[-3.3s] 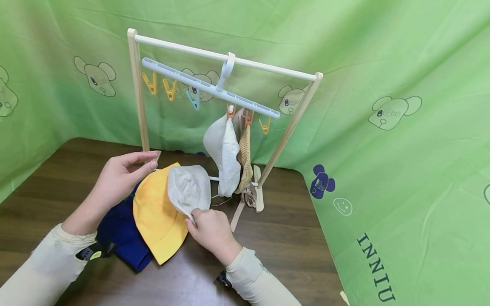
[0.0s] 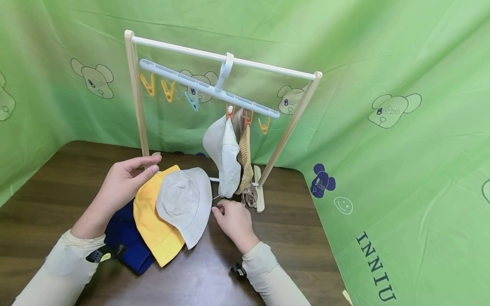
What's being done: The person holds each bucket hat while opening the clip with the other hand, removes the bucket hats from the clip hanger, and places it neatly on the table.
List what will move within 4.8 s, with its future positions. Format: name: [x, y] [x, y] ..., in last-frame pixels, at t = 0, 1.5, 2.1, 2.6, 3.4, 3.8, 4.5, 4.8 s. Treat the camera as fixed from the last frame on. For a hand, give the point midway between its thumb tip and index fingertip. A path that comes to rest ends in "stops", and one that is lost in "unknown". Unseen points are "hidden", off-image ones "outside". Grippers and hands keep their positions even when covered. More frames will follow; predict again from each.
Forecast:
white bucket hat: [223, 154] [223, 154] [229, 158] [227, 160] [228, 161] stops
left hand: [173, 164] [223, 144] [236, 119] [239, 110] [248, 108] [250, 114] stops
right hand: [228, 207] [235, 194] [235, 194] [235, 197] [236, 199] [236, 199] [239, 198] [242, 198]

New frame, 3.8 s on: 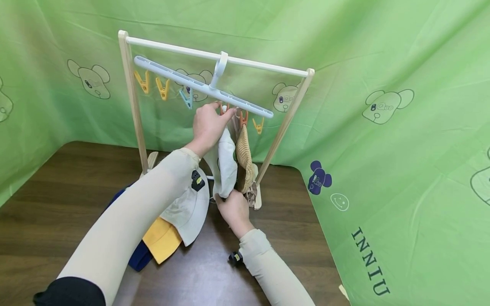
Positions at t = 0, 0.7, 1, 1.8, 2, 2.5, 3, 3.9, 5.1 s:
white bucket hat: [223, 159] [223, 159] [224, 159] [225, 160] [225, 160] [227, 162] [228, 164] [224, 171] [222, 167]
right hand: [233, 197] [235, 196] [238, 195] [244, 197] [246, 199] [248, 201] [250, 203] [253, 211] [251, 175]

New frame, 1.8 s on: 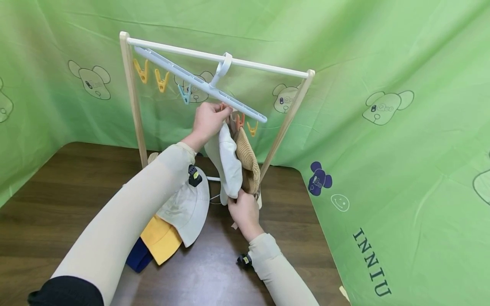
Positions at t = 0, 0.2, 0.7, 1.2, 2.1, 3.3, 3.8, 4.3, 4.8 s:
white bucket hat: [226, 161] [226, 160] [228, 162] [229, 164] [225, 171] [224, 167] [210, 178] [211, 171] [206, 180]
right hand: [245, 198] [246, 200] [248, 202] [250, 204] [254, 212] [252, 176] [234, 195] [239, 182] [230, 197]

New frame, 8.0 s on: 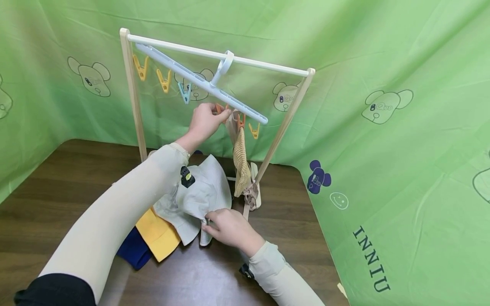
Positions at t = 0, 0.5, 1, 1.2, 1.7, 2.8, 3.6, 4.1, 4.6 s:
left hand: [241, 114] [240, 116] [240, 120] [239, 123] [237, 136] [225, 144] [224, 145] [230, 147] [239, 142]
right hand: [219, 225] [219, 224] [221, 222] [223, 220] [231, 216] [256, 202] [262, 192] stops

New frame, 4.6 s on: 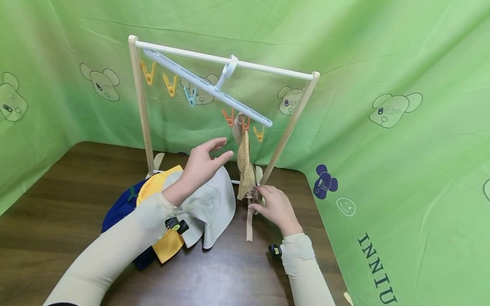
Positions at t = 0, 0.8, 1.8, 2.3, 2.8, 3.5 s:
left hand: [243, 145] [258, 132] [260, 122] [261, 118] [262, 117] [267, 123]

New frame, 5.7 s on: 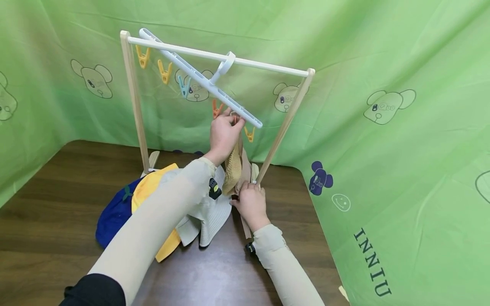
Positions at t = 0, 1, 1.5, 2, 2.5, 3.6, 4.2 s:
tan straw hat with ribbon: [234, 167] [231, 172] [235, 171] [240, 171] [244, 170] [251, 170] [245, 184]
right hand: [250, 195] [260, 195] [267, 196] [274, 199] [277, 198] [290, 196] [287, 204]

